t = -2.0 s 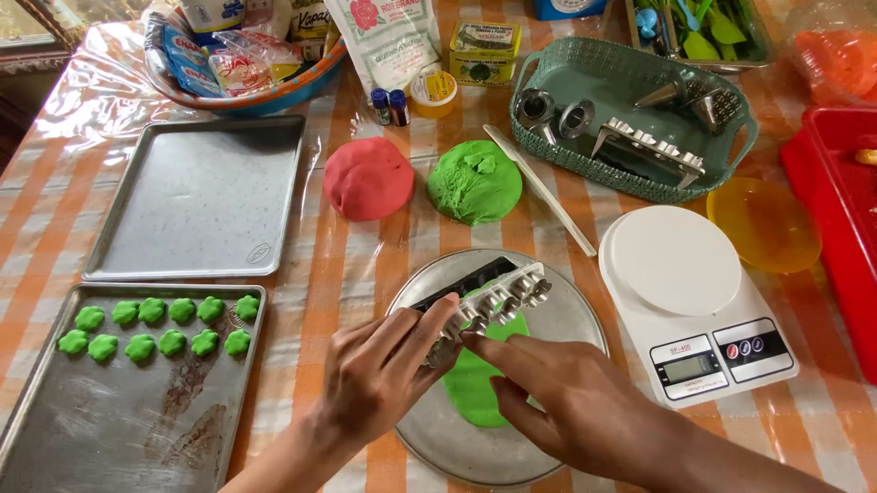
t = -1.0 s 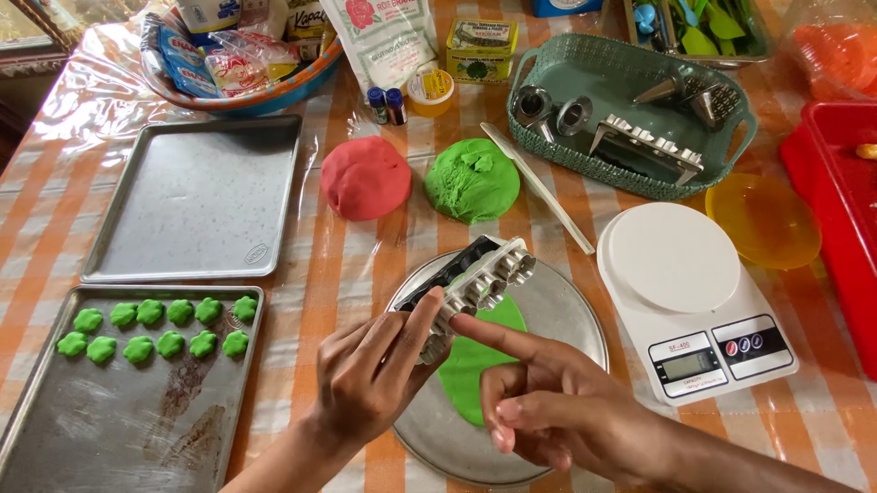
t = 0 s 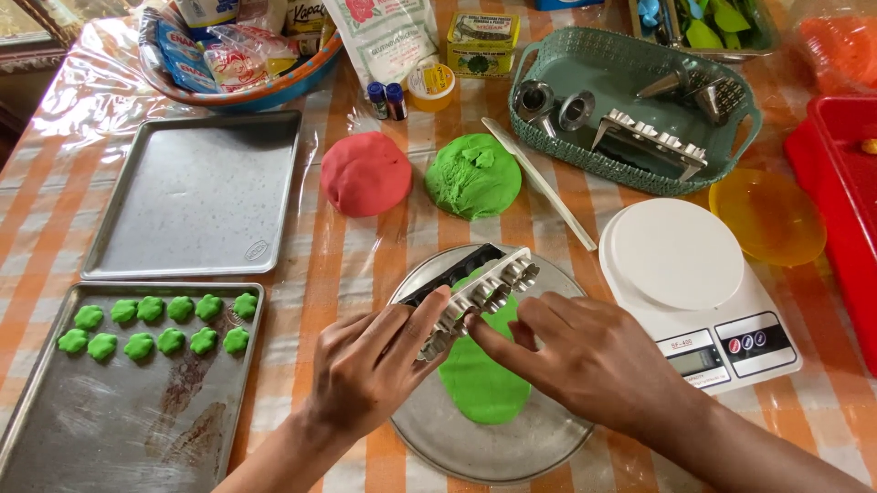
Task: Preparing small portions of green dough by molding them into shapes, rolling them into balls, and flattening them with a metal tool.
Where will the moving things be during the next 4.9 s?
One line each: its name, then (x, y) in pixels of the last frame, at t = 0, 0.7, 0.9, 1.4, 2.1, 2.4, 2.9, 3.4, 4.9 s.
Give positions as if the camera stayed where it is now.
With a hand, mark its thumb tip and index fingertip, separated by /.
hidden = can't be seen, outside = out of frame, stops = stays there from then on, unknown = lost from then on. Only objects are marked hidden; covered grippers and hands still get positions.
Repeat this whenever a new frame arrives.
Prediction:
left hand: (459, 328)/(442, 290) (450, 328)/(426, 288) (444, 319)/(426, 288) (420, 310)/(428, 291) (416, 314)/(420, 296) (437, 319)/(425, 292) (440, 314)/(413, 275) (444, 316)/(412, 270) (431, 302)/(437, 282)
right hand: (529, 332)/(474, 323) (608, 266)/(535, 267) (565, 290)/(530, 281) (531, 336)/(499, 270) (542, 325)/(507, 264) (630, 255)/(506, 256) (613, 260)/(577, 251) (778, 227)/(747, 210) (505, 371)/(433, 335)

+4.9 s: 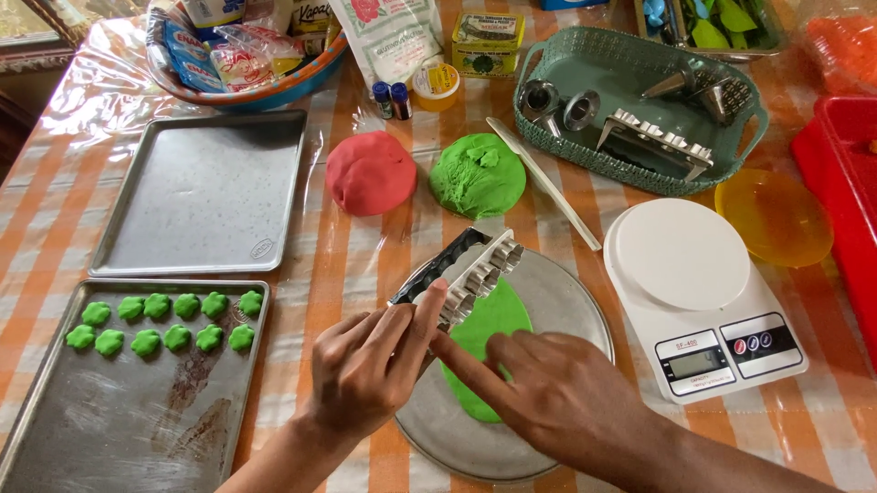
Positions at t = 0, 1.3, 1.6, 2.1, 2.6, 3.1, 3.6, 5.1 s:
metal multi-flower cutter with black handle: (460, 279) (513, 356) (508, 345) (489, 341) (492, 339) (493, 343) stops
left hand: (432, 304)/(438, 283) (466, 349)/(469, 335) (434, 320)/(473, 317) (430, 334)/(471, 300) (435, 334)/(475, 304) (437, 336)/(475, 310) (445, 324)/(485, 296) (472, 432)/(459, 276)
right hand: (506, 373)/(434, 337) (522, 322)/(486, 306) (511, 338)/(487, 319) (484, 347)/(483, 344) (485, 337)/(486, 338) (484, 343)/(493, 346) (485, 346)/(486, 340) (477, 336)/(523, 355)

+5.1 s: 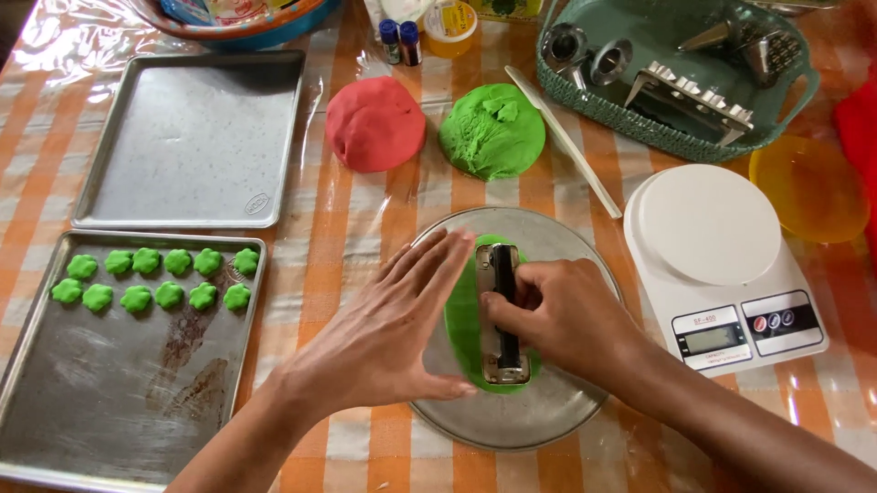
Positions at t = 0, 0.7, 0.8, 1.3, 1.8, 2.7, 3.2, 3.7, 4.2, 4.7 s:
small portion of green dough: (469, 322) (469, 322) (469, 322) (469, 322) (469, 322) (469, 322) (469, 322) (469, 322) (541, 329) (553, 323)
left hand: (475, 400)/(470, 239) (463, 408)/(461, 250) (465, 404)/(463, 252) (464, 406)/(462, 252) (464, 406)/(464, 251) (463, 405)/(461, 252) (459, 411)/(487, 247) (516, 407)/(516, 272) (518, 397)/(519, 272) (519, 396)/(519, 271)
right hand: (484, 303)/(531, 324) (486, 292)/(536, 321) (482, 288)/(531, 323) (479, 288)/(523, 319) (480, 289)/(526, 323) (480, 291)/(529, 322) (478, 289)/(541, 330) (523, 295)/(513, 229) (513, 286)/(512, 270) (542, 297)/(555, 300)

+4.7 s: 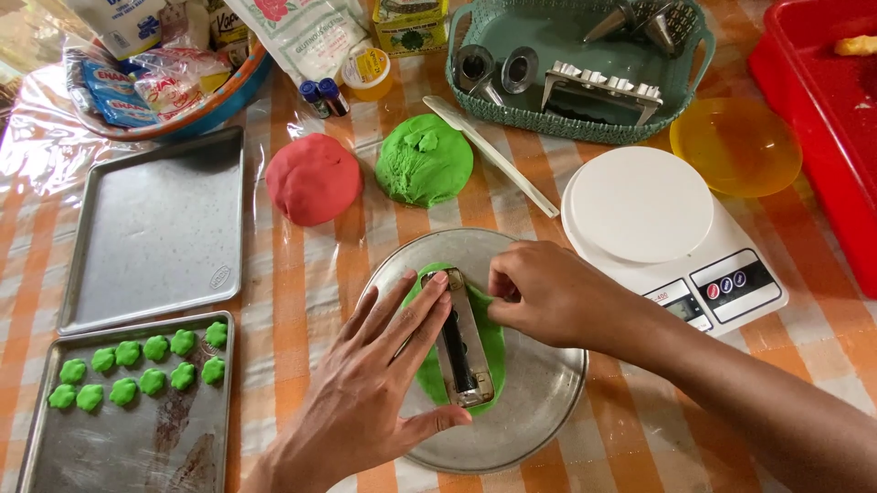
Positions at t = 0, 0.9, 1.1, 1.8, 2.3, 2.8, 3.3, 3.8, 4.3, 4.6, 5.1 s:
small portion of green dough: (488, 340) (495, 338) (496, 340) (499, 338) (505, 352) (491, 342) (433, 347) (430, 348) (430, 352) (430, 344) (427, 328)
left hand: (476, 416)/(451, 294) (476, 412)/(452, 296) (475, 413)/(449, 300) (473, 411)/(449, 294) (467, 396)/(449, 295) (452, 392)/(438, 294) (473, 410)/(417, 403) (440, 391)/(416, 373) (440, 379)/(421, 336) (421, 370)/(408, 329) (428, 360)/(417, 337)
right hand: (496, 309)/(510, 310) (530, 318)/(487, 329) (520, 328)/(487, 324) (545, 381)/(506, 373) (549, 416)/(520, 395) (492, 420)/(479, 411) (436, 329)/(435, 260) stops

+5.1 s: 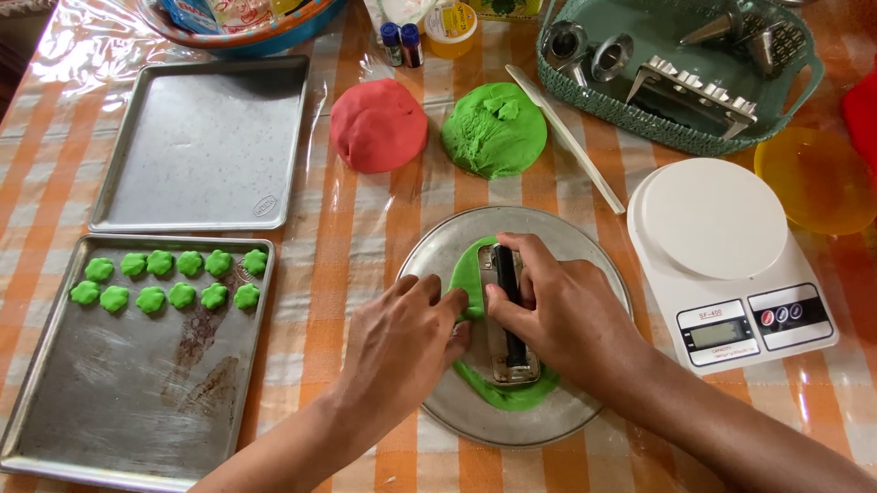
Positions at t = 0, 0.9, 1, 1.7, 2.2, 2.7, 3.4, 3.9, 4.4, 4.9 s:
metal multi-flower cutter with black handle: (508, 314) (513, 313) (512, 313) (512, 318) (512, 319) (517, 317) (544, 310) stops
small portion of green dough: (469, 299) (453, 294) (449, 296) (451, 339) (443, 335) (441, 326) (446, 325) (454, 330) (509, 374) (493, 373)
left hand: (465, 330)/(459, 305) (451, 290)/(441, 284) (465, 301)/(443, 279) (467, 281)/(468, 232) (469, 260)/(471, 230) (479, 248)/(502, 230) (505, 238)/(513, 236) (522, 223)/(512, 223) (506, 281)/(514, 277) (481, 361)/(474, 291)
right hand: (490, 297)/(497, 238) (487, 295)/(496, 235) (488, 295)/(495, 237) (489, 295)/(494, 233) (489, 296)/(495, 236) (489, 296)/(498, 238) (555, 249)/(543, 234) (533, 289)/(549, 281) (575, 338)/(566, 335) (567, 376)/(575, 338)

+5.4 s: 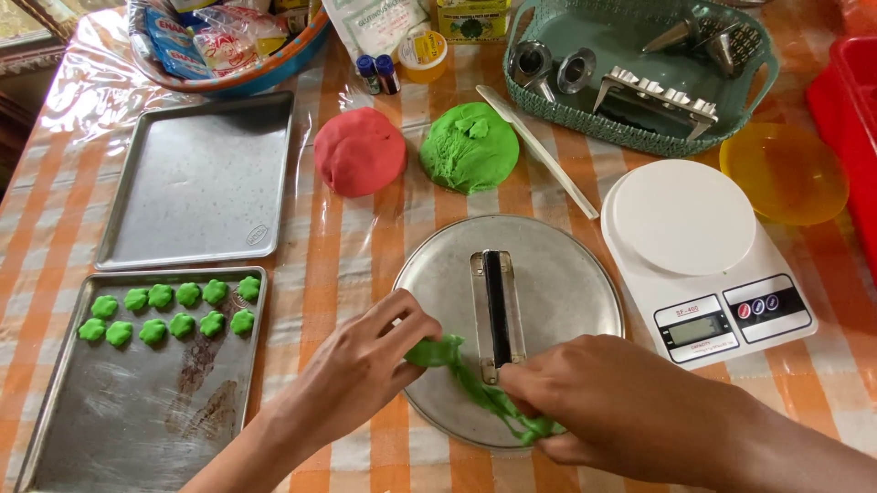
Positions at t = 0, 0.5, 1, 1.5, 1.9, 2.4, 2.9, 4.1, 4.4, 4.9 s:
metal multi-flower cutter with black handle: (497, 316) (497, 316) (497, 316) (497, 316) (497, 316) (497, 316) (477, 330) stops
small portion of green dough: (480, 386) (471, 328) (496, 296) (510, 292) (525, 289) (599, 174) (568, 181) (543, 211) stops
left hand: (429, 356)/(431, 344) (484, 361)/(470, 314) (500, 390)/(490, 295) (501, 317)/(501, 280) (517, 302)/(505, 265) (516, 302)/(493, 227) (514, 354)/(490, 329) (450, 401)/(448, 296) stops
right hand: (558, 440)/(556, 425) (465, 357)/(481, 336) (487, 327)/(454, 284) (485, 322)/(460, 287) (550, 298)/(494, 219) (583, 177)/(582, 149) (557, 187)/(564, 152) (459, 335)/(451, 281) (456, 296)/(461, 252) (451, 319)/(454, 266)

